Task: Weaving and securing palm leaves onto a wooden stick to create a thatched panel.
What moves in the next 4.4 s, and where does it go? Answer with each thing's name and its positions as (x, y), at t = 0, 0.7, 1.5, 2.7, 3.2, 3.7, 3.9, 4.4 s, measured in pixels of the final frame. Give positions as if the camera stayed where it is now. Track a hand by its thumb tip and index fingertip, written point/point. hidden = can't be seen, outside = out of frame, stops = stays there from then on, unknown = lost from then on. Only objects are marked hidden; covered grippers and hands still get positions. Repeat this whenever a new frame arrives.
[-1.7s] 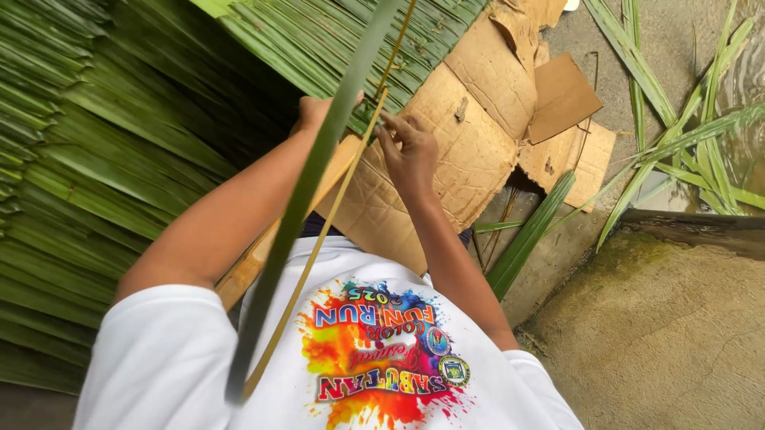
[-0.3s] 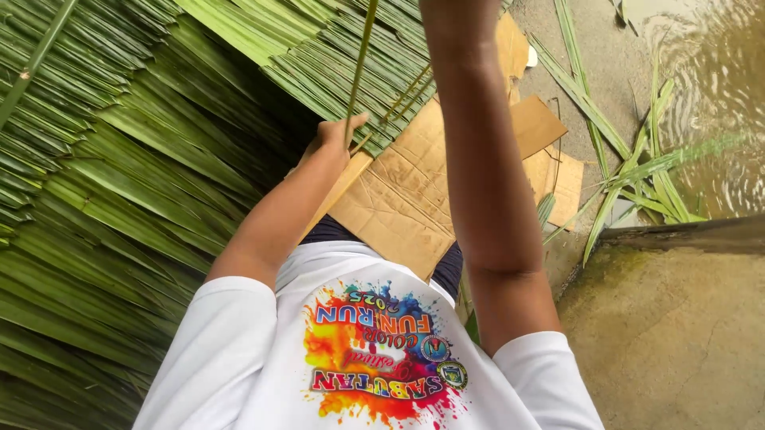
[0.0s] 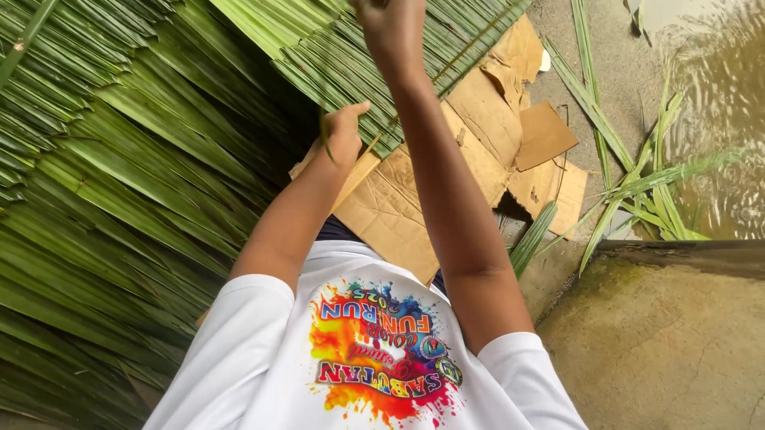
palm leaf panel on wooden stick: (353, 72) (345, 68) (340, 74) (370, 85) stops
thin stitching strip: (326, 78) (378, 69) (366, 77) (433, 85) (436, 93) (399, 124) (397, 140) (410, 105)
left hand: (364, 93)/(344, 122) (330, 124)/(357, 111) (361, 107)/(341, 121) (381, 121)/(344, 132) (385, 118)/(360, 130) (382, 117)/(353, 130) (382, 118)/(353, 129) (383, 120)/(360, 129)
right hand: outside (361, 73)/(354, 73) (356, 64)/(364, 37) (445, 135)/(422, 130) (395, 112)/(395, 104) (409, 105)/(406, 81) (395, 106)/(390, 100) (395, 121)/(395, 108)

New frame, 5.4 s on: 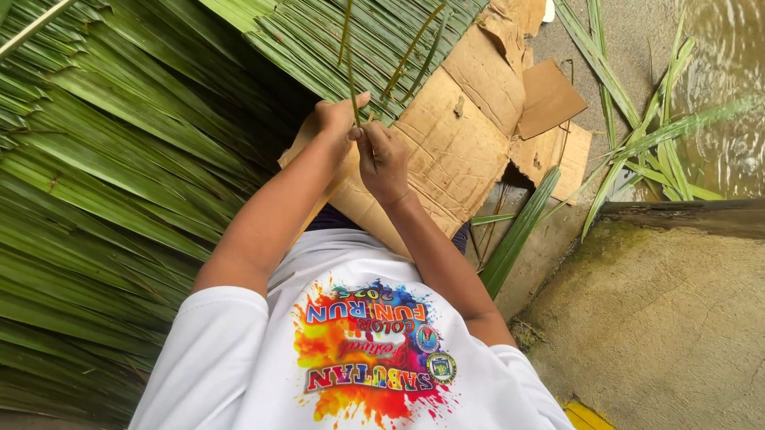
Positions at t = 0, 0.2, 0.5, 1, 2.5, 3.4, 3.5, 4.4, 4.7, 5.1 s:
palm leaf panel on wooden stick: (353, 50) (351, 55) (350, 55) (349, 53) (343, 54) (348, 50) (351, 47) (349, 59) (346, 61) (356, 69)
thin stitching strip: (354, 96) (328, 106) (326, 115) (313, 105) (376, 71) (466, 148) (384, 114) (328, 105) (481, 140) (481, 140)
left hand: (370, 97)/(350, 107) (368, 95)/(337, 108) (368, 92)/(340, 113) (364, 95)/(337, 106) (369, 106)/(352, 111) (367, 96)/(347, 111) (358, 93)/(349, 114) (366, 90)/(349, 109) (328, 124)/(326, 131) (337, 182)/(336, 191)
right hand: (355, 130)/(348, 134) (341, 162)/(334, 168) (331, 205)/(324, 187) (332, 188)/(340, 216) (361, 143)/(351, 103) (361, 178)/(350, 147) (378, 130)/(357, 131) (331, 135)/(325, 110) (449, 176)/(483, 108) (473, 245)/(474, 228)

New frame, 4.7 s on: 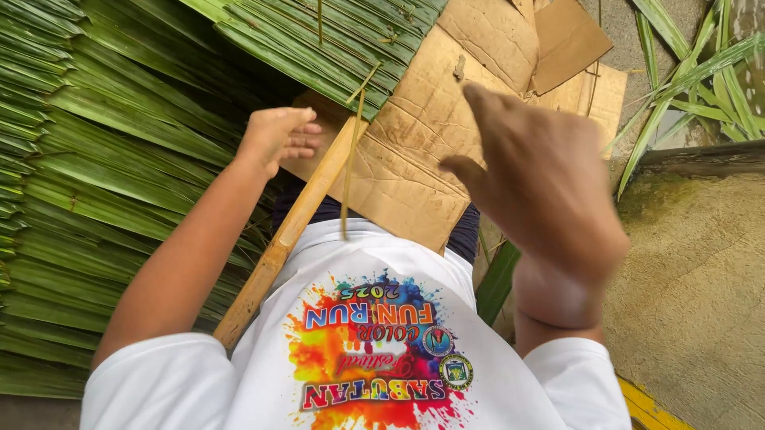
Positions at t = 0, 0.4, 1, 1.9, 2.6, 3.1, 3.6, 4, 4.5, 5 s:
palm leaf panel on wooden stick: (325, 42) (337, 49) (352, 37) (363, 36) stops
pair of long palm leaves: (500, 281) (500, 281) (500, 281) (500, 281) (647, 257) (742, 258) (716, 228) (720, 228) (750, 261) (399, 283)
left hand: (315, 114)/(316, 121) (332, 176)/(334, 183) (359, 157)/(358, 154) (348, 178)/(342, 155) (506, 217)/(511, 207) (587, 190)/(576, 188) (581, 193)/(569, 190) (586, 198)/(577, 192) (602, 214)/(604, 205) (513, 314)/(508, 284)
right hand: (434, 167)/(466, 83) (432, 269)/(436, 247) (470, 265)/(453, 220) (566, 224)/(572, 223) (553, 229)/(559, 228) (588, 233)/(598, 226) (551, 226)/(563, 220) (549, 226)/(561, 220) (556, 229)/(569, 223) (533, 256)/(535, 260)

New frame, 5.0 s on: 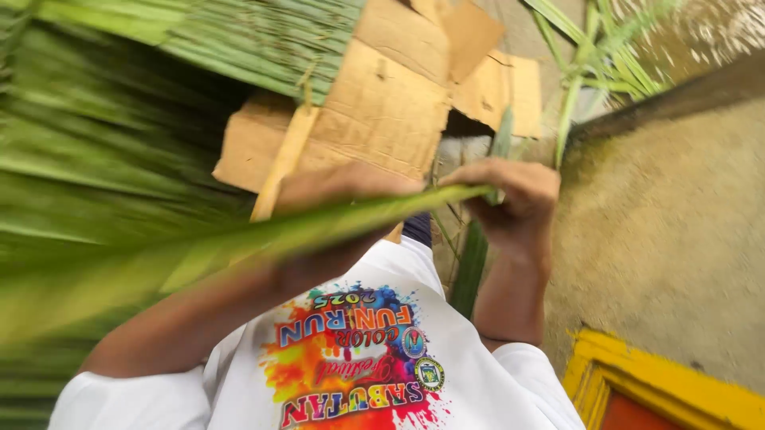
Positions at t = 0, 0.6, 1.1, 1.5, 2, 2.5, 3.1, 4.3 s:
pair of long palm leaves: (323, 225) (263, 129) (271, 112) (291, 116) (284, 126) (294, 121) (303, 120) (301, 118)
left hand: (412, 206)/(409, 189) (257, 128)/(239, 142) (280, 118)/(260, 135) (294, 123)/(276, 144) (304, 130)/(285, 148) (296, 127)/(284, 145) (292, 126)/(280, 148) (305, 121)/(271, 140)
right hand: (445, 181)/(447, 183) (311, 155)/(322, 148) (319, 145)/(327, 137) (319, 146)/(332, 132) (319, 150)/(329, 134) (331, 147)/(338, 136) (340, 140)/(342, 133) (333, 140)/(340, 133)

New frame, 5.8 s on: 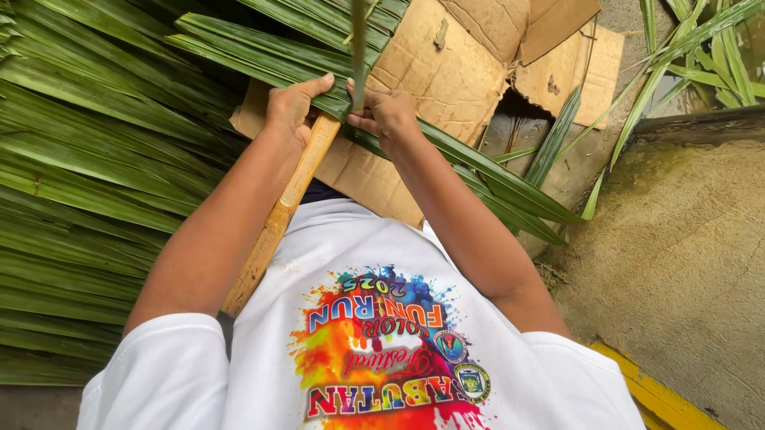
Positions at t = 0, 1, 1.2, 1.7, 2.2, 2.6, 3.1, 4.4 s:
palm leaf panel on wooden stick: (323, 24) outside (312, 1) (309, 12) (301, 21) (303, 22) (304, 24) (309, 27)
pair of long palm leaves: (341, 98) (318, 43) (312, 46) (275, 52) (266, 54) stops
left hand: (336, 78)/(329, 88) (339, 86)/(351, 69) (340, 64)/(359, 68) (251, 93)/(274, 99) (301, 68)/(265, 84) (315, 60)/(295, 101) (311, 73)/(282, 96) (312, 66)/(291, 106)
right hand: (353, 91)/(348, 93) (337, 33)/(337, 30) (340, 37)/(347, 39) (329, 66)/(338, 65) (325, 71)/(333, 67) (333, 68)/(337, 75) (347, 67)/(352, 76) (360, 103)/(374, 47)

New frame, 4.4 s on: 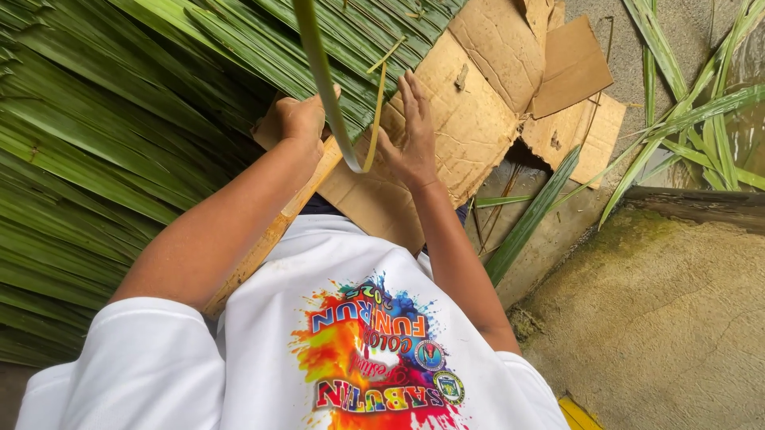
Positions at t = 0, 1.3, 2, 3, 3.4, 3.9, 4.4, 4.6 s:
left hand: (339, 82)/(312, 116) (337, 85)/(295, 105) (344, 77)/(294, 100) (344, 74)/(311, 100) (348, 74)/(315, 98) (353, 76)/(323, 98) (337, 83)/(310, 99) (345, 80)/(314, 97)
right hand: (380, 125)/(402, 77) (367, 129)/(391, 75) (389, 113)/(387, 83) (351, 144)/(392, 76) (360, 139)/(390, 75) (358, 137)/(390, 76) (389, 108)/(397, 83) (391, 105)/(385, 82)

